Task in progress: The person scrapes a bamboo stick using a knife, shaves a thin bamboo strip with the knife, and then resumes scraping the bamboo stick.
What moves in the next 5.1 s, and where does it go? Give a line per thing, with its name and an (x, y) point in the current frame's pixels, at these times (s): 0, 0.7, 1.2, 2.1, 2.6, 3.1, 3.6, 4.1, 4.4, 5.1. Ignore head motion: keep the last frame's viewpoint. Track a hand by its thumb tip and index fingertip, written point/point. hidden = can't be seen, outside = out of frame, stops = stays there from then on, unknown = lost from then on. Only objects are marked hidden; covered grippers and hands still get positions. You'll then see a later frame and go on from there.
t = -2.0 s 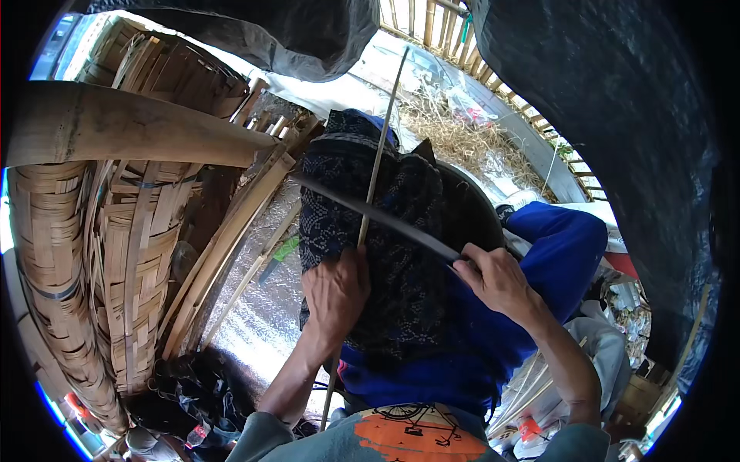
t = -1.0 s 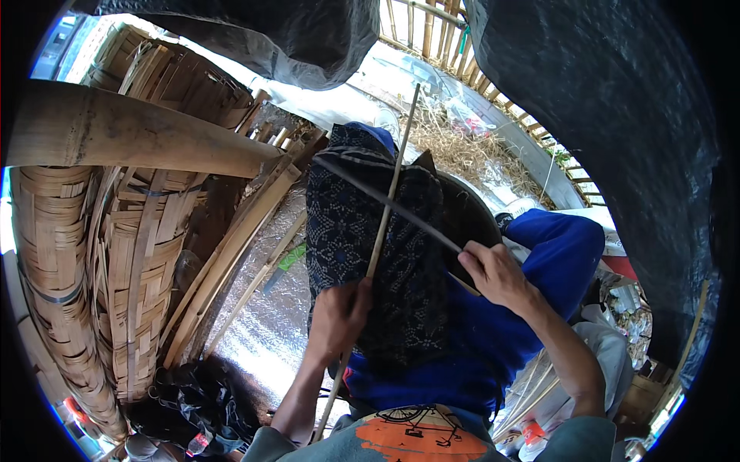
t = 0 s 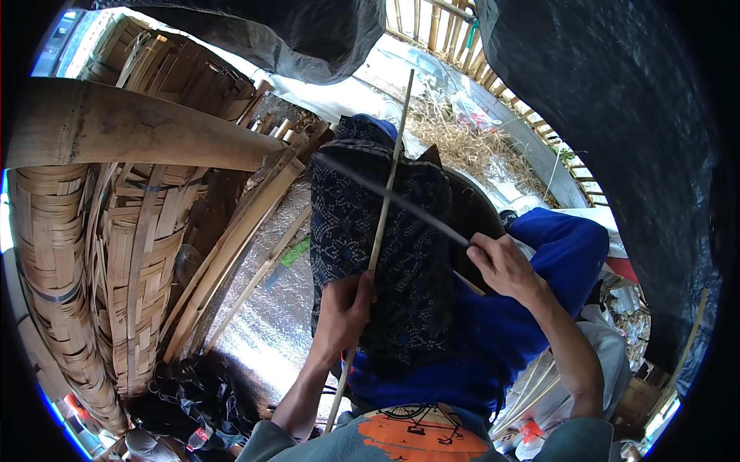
long steel knife: (407, 206) (403, 221) (378, 239) (411, 185) (448, 166) (472, 191) (438, 183) (441, 171) (459, 171) (386, 248)
thin bamboo stick: (377, 247) (381, 257) (362, 276) (366, 287) (360, 289) (365, 235) (394, 243) (395, 250) (374, 258) (371, 243)
left hand: (369, 273)/(371, 304) (366, 297)/(363, 317) (343, 333)/(343, 359) (345, 349)/(347, 375) (330, 374)/(329, 396) (361, 242)/(356, 258) (387, 267)/(380, 271) (375, 332)/(366, 340) (362, 306)/(357, 320) (364, 267)/(356, 288)
right hand: (467, 250)/(477, 251) (457, 258)/(470, 259) (442, 260)/(456, 252) (459, 233)/(472, 239) (461, 189)/(468, 201) (455, 242)/(457, 244) (409, 207)/(410, 211) (412, 185)/(415, 189) (437, 198)/(442, 205) (449, 288)/(460, 285)

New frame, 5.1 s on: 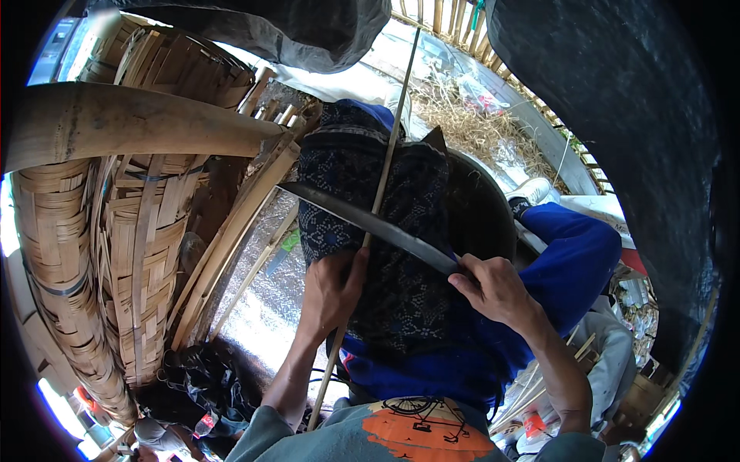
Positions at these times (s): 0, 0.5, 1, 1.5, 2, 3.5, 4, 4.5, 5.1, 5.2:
long steel knife: (387, 232) (381, 235) (375, 239) (385, 216) (384, 197) (376, 194) (350, 160) (369, 176) (422, 160) (393, 170)
thin bamboo stick: (371, 226) (370, 228) (368, 233) (373, 239) (377, 240) (374, 245) (359, 230) (357, 231) (364, 227) (368, 225)
left hand: (363, 251)/(357, 273) (357, 265)/(358, 291) (353, 277)/(356, 305) (367, 249)/(363, 271) (369, 252)/(366, 280) (368, 268)/(361, 294) (353, 241)/(351, 269) (351, 235)/(353, 275) (358, 245)/(361, 285) (362, 238)/(363, 277)
right hand: (452, 275)/(464, 271) (441, 278)/(452, 261) (432, 281)/(457, 283) (436, 263)/(461, 276) (426, 243)/(454, 258) (417, 240)/(442, 254) (397, 200)/(425, 218) (418, 223)/(443, 233) (448, 192)/(461, 216) (445, 219)/(463, 241)

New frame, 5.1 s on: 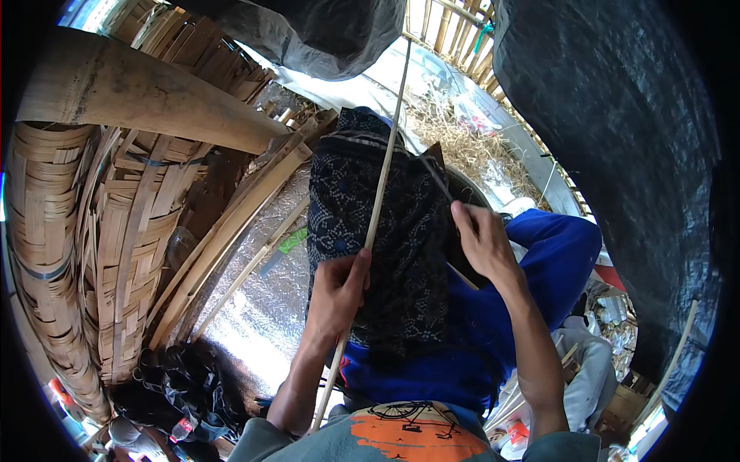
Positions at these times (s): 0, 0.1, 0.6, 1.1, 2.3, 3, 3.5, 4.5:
long steel knife: (430, 171) (402, 178) (390, 191) (398, 145) (397, 180) (391, 204) (397, 197) (400, 212)
left hand: (367, 248)/(365, 289) (370, 242)/(366, 280) (372, 253)/(364, 279) (374, 268)/(369, 297) (360, 262)/(352, 292) (368, 260)/(362, 287) (372, 244)/(366, 283) (382, 248)/(367, 271)
right hand: (454, 203)/(462, 227) (449, 228)/(463, 250) (432, 242)/(455, 261) (437, 199)/(457, 219) (448, 240)/(459, 262) (437, 256)/(456, 269) (447, 246)/(464, 272) (450, 262)/(464, 284)

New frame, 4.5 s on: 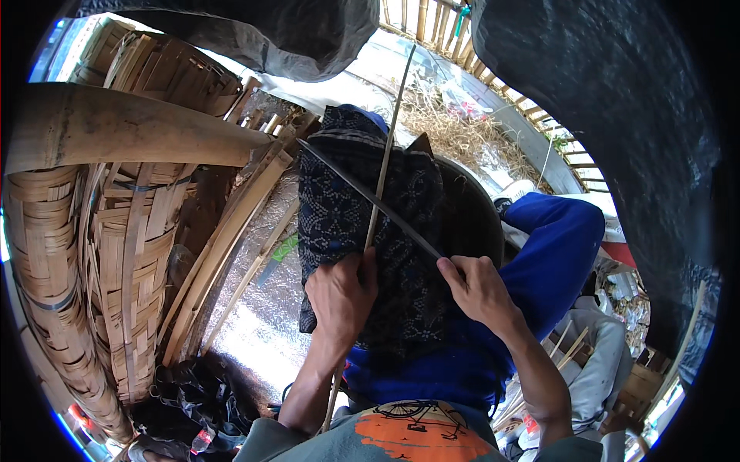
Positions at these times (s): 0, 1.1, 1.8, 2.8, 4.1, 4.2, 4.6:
long steel knife: (387, 211) (374, 217) (367, 224) (347, 184) (408, 170) (396, 189) (378, 199)
left hand: (371, 250)/(359, 274) (362, 255)/(360, 293) (358, 258)/(357, 292) (360, 237)/(362, 268) (366, 248)/(366, 281) (363, 241)/(364, 274) (374, 251)/(366, 273)
right hand: (442, 258)/(460, 279) (432, 260)/(451, 277) (417, 265)/(445, 275) (399, 230)/(426, 247) (449, 232)/(466, 255) (447, 245)/(466, 268) (425, 244)/(448, 263)

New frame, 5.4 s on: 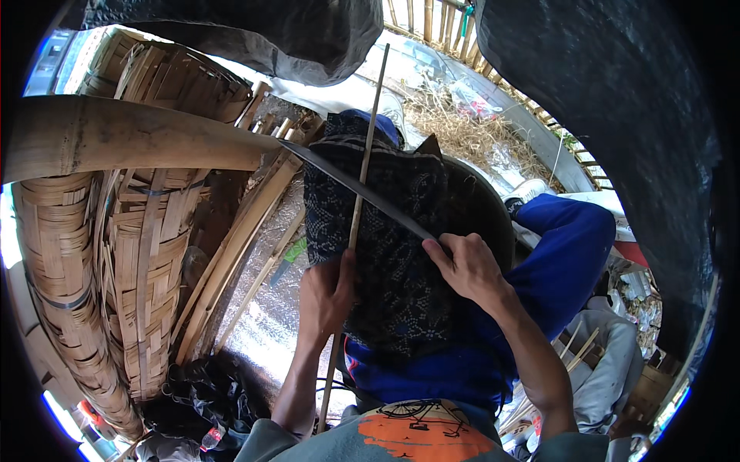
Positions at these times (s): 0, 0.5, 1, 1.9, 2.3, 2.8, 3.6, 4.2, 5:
long steel knife: (375, 199) (386, 184) (378, 181) (372, 189) (375, 176) (372, 179) (387, 198) (366, 136) (388, 203)
thin bamboo stick: (353, 237) (367, 252) (359, 252) (365, 259) (367, 254) (371, 253) (379, 264) (364, 253) (369, 260)
left hand: (347, 255)/(350, 284) (357, 280)/(360, 313) (354, 270)/(356, 301) (357, 284)/(355, 313) (361, 269)/(359, 301) (357, 295)/(358, 328) (374, 279)/(368, 309) (358, 280)/(355, 310) (364, 276)/(362, 306)
right hand: (429, 244)/(450, 261) (433, 231)/(457, 249) (426, 221)/(451, 240) (416, 225)/(439, 240) (418, 213)/(446, 231) (419, 216)/(446, 230) (428, 242)/(450, 257) (406, 187)/(431, 206) (441, 243)/(467, 259)

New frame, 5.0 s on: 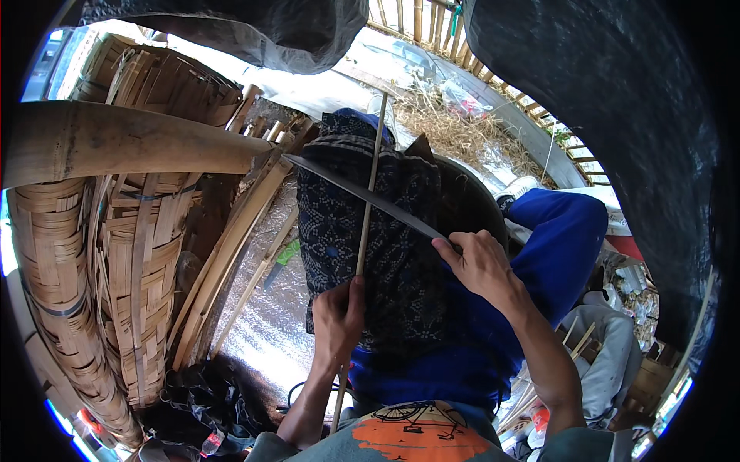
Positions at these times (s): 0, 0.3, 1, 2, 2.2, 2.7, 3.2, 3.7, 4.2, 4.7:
long steel knife: (379, 202) (370, 168) (362, 192) (361, 190) (349, 185) (369, 190) (416, 153) (374, 192) (397, 146) (381, 173)
thin bamboo stick: (361, 260) (367, 267) (355, 272) (358, 271) (354, 279) (355, 286) (360, 302) (354, 266) (357, 277) (365, 273)
left hand: (357, 277)/(356, 306) (362, 287)/(362, 318) (346, 300)/(351, 337) (351, 279)/(349, 308) (351, 299)/(349, 330) (347, 307)/(349, 339) (351, 341)/(353, 367) (355, 247)/(354, 281) (354, 289)/(353, 322) (360, 299)/(356, 327)
right hand: (434, 241)/(460, 256) (415, 210)/(439, 223) (410, 229)/(434, 242) (409, 225)/(436, 239) (397, 215)/(426, 228) (411, 229)/(436, 248) (434, 179)/(448, 200) (425, 232)/(448, 249) (432, 203)/(431, 183) (423, 216)/(442, 231)

